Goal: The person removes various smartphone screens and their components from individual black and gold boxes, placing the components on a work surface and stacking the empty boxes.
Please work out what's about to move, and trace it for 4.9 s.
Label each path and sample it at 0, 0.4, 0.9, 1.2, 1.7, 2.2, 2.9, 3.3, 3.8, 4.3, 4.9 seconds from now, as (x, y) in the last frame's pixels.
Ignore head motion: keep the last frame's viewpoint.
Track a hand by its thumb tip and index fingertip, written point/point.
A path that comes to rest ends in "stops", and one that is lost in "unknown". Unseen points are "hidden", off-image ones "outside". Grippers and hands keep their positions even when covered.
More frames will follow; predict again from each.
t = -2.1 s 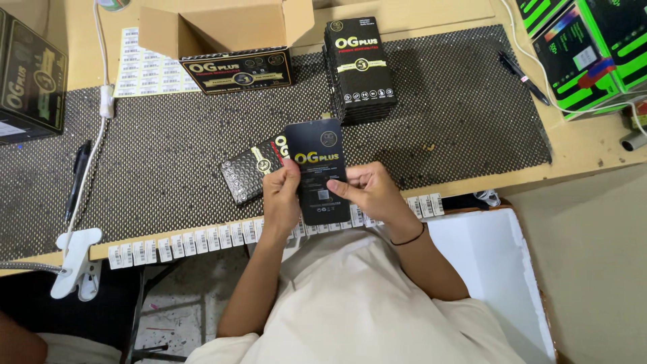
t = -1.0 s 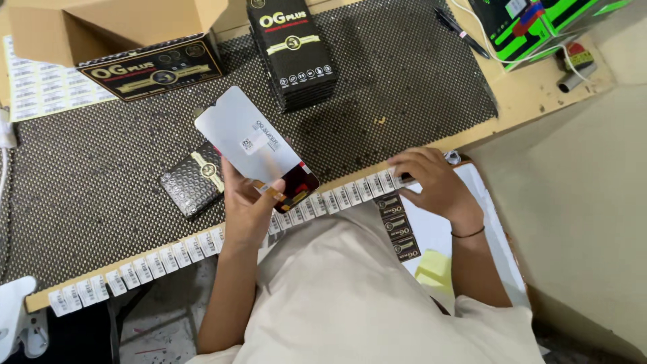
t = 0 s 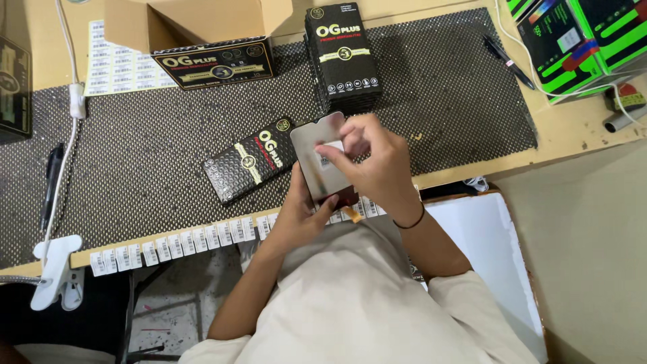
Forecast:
smartphone screen with orange flex cable: (323, 162) (334, 168) (351, 142) (368, 115) (352, 125) hidden hidden hidden hidden hidden hidden
black and gold OG Plus sleeve: (253, 160) (253, 160) (267, 156) (277, 162) (286, 160) (287, 142) hidden hidden hidden hidden hidden
black and gold OG Plus sleeve: (343, 51) (343, 51) (343, 51) (343, 51) (343, 51) (343, 51) (343, 51) (340, 49) (322, 151) (306, 167) (259, 160)
small white barcode sticker: (333, 147) (339, 150) (365, 126) (385, 115) (368, 120) hidden hidden hidden hidden hidden hidden
left hand: (339, 200)/(321, 153) (343, 204)/(327, 155) (295, 172)/(254, 123) (309, 183)/(272, 132) (323, 174)/(279, 124) (276, 144)/(277, 133) (223, 20)/(222, 19) (328, 64)/(313, 72) (289, 156)/(299, 131) (316, 192)/(324, 142) (312, 185)/(331, 157)
right hand: (320, 147)/(345, 133) (321, 166)/(339, 141) (366, 130)/(388, 84) (400, 115)/(429, 96) (379, 128)/(403, 109) (331, 150)/(338, 126) (395, 116)/(405, 96) (381, 123)/(392, 104) (364, 136)/(374, 108) (342, 164)/(336, 169) (405, 150)/(414, 143)

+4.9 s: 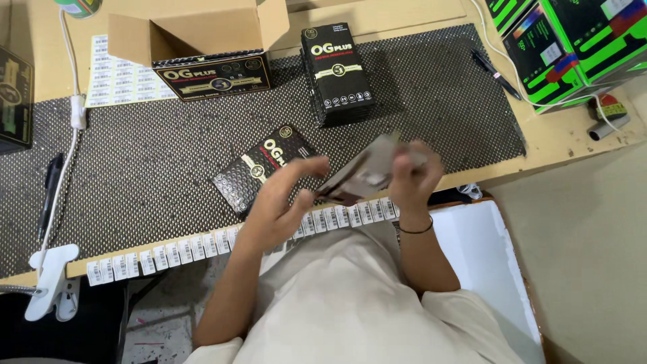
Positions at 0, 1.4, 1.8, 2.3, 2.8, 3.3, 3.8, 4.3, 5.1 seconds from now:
smartphone screen with orange flex cable: (364, 172) (319, 134) (320, 129) (329, 122) (341, 97) (329, 99) (333, 95) (331, 96) (294, 167)
left hand: (312, 194)/(329, 168) (308, 208)/(321, 220) (331, 205)/(327, 199) (325, 200)/(340, 202) (321, 243)/(311, 213) (326, 273)/(334, 260) (328, 265)/(333, 254) (330, 267)/(328, 251) (313, 199)/(308, 198)
right hand: (400, 161)/(409, 154) (319, 165)/(321, 121) (317, 164)/(320, 126) (323, 157)/(328, 121) (330, 133)/(340, 94) (327, 131)/(335, 85) (330, 126)/(337, 86) (328, 127)/(335, 88) (315, 163)/(297, 180)

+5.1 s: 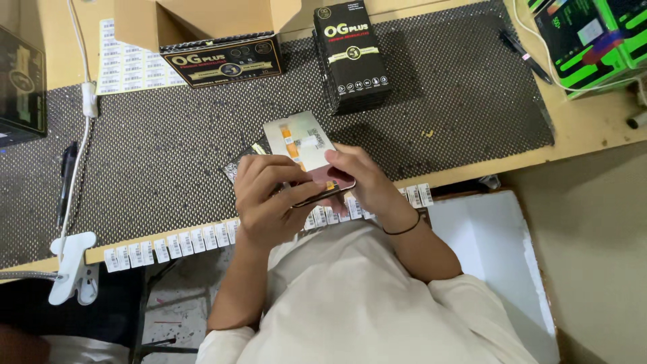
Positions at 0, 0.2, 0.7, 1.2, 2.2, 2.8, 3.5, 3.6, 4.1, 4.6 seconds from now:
smartphone screen with orange flex cable: (307, 156) (308, 157) (319, 136) (332, 134) (309, 131) (310, 131) (314, 138) stops
clear OG Plus protective film: hidden hidden hidden (334, 134) (370, 190) (368, 188) (369, 192) stops
left hand: (328, 191)/(323, 189) (325, 189)/(322, 182) (272, 174)/(289, 161) (310, 182)/(293, 151) (320, 201)/(297, 187) (318, 205)/(293, 181) (318, 209)/(292, 179) (315, 208)/(290, 180) stops
right hand: (329, 151)/(311, 168) (329, 149)/(317, 171) (355, 144)/(338, 109) (395, 108)/(396, 102) (436, 155)/(433, 152) (433, 154)/(429, 151) (429, 159)/(426, 156) (429, 159)/(424, 156) (428, 160)/(423, 157) (423, 162)/(420, 160)

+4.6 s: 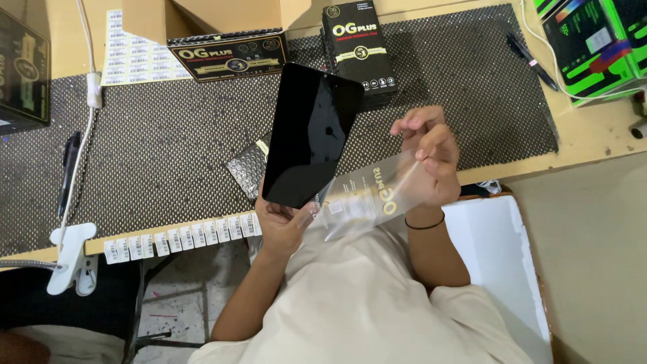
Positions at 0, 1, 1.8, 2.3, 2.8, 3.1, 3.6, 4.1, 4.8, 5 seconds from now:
smartphone screen with orange flex cable: (311, 136) (304, 135) (305, 135) (318, 135) (360, 195) (361, 182) (358, 177) (352, 179) (339, 149) (335, 149)
clear OG Plus protective film: (368, 195) (362, 196) (362, 195) (361, 185) (368, 167) (369, 151) (360, 151) (353, 154) (352, 155) (337, 149)
left hand: (312, 209)/(286, 179) (304, 208)/(281, 181) (308, 210)/(281, 178) (314, 196)/(272, 148) (327, 190)/(336, 171) (316, 170)/(331, 156) (294, 163)/(310, 153) (293, 160)/(313, 152) (296, 168)/(312, 163) (286, 170)/(301, 164)
right hand: (426, 164)/(423, 162) (421, 166)/(418, 161) (421, 164)/(417, 160) (422, 142)/(422, 144) (405, 129)/(409, 138) (422, 115)/(428, 125) (421, 107)/(426, 119) (423, 117)/(431, 129) (412, 137)/(416, 143) (425, 114)/(429, 117)

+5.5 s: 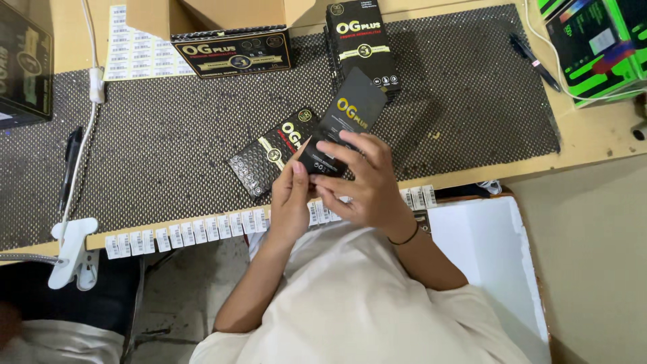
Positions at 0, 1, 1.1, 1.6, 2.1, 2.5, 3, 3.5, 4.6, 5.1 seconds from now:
black and gold OG Plus sleeve: (276, 151) (276, 151) (276, 151) (276, 151) (276, 151) (276, 151) (276, 151) (276, 151) (296, 167) (315, 151)
smartphone screen with orange flex cable: (342, 125) (347, 151) (359, 171) (372, 188) (334, 152) (338, 154) (336, 155) (340, 158) (403, 111) hidden
clear OG Plus protective film: (342, 125) (351, 152) (363, 171) hidden hidden hidden hidden hidden hidden hidden
small white barcode sticker: (429, 195) (429, 195) (429, 195) hidden hidden hidden (358, 150) (340, 143) (434, 102) hidden
left hand: (297, 165)/(313, 143) (293, 164)/(310, 153) (300, 167)/(318, 157) (358, 214)/(370, 188) (352, 215)/(336, 153) (356, 214)/(336, 149) (354, 207)/(337, 155) (350, 198)/(334, 151) (338, 190)/(299, 126) (310, 156)/(298, 111)
right hand: (316, 187)/(315, 184) (409, 137)/(398, 119) (409, 149)/(415, 146) (374, 156)/(388, 143) (438, 208)/(445, 184) (442, 180)/(458, 192) (350, 152)/(358, 138) (348, 135)/(361, 120) (428, 114)/(478, 95) (350, 149)/(355, 132)

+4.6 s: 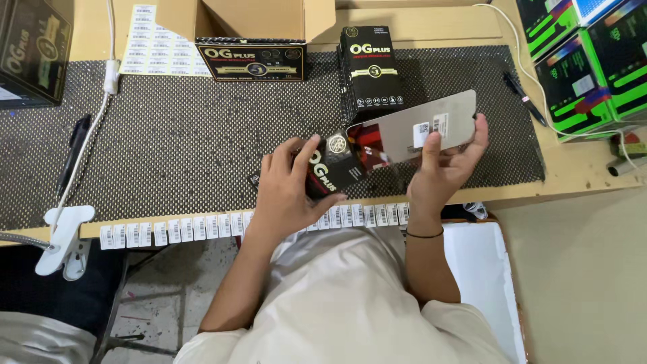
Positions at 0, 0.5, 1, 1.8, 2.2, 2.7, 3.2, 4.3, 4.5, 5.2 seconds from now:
black and gold OG Plus sleeve: (311, 172) (331, 159) (260, 2) hidden hidden hidden hidden hidden hidden hidden
black and gold OG Plus sleeve: (373, 68) (373, 68) (373, 68) (373, 68) (355, 73) (342, 151) (328, 165) (311, 155) (284, 144) (288, 144)
smartphone screen with orange flex cable: hidden hidden hidden hidden hidden hidden hidden (375, 144) (417, 128) (385, 171)
left hand: (346, 199)/(317, 134) (324, 164)/(319, 120) (238, 3)/outside (297, 24)/(289, 34) (344, 93)/(337, 84) (352, 212)/(319, 119) (343, 212)/(344, 141) (330, 187)/(332, 123) (306, 176)/(302, 105) (354, 206)/(349, 207)
right hand: (436, 135)/(482, 122) (360, 161)/(366, 145) (382, 152)/(379, 136) (383, 149)/(380, 140) (399, 145)/(401, 129) (353, 159)/(374, 129) (368, 164)/(364, 177) (405, 143)/(393, 150) (473, 136)/(456, 131) (443, 163)/(425, 167)

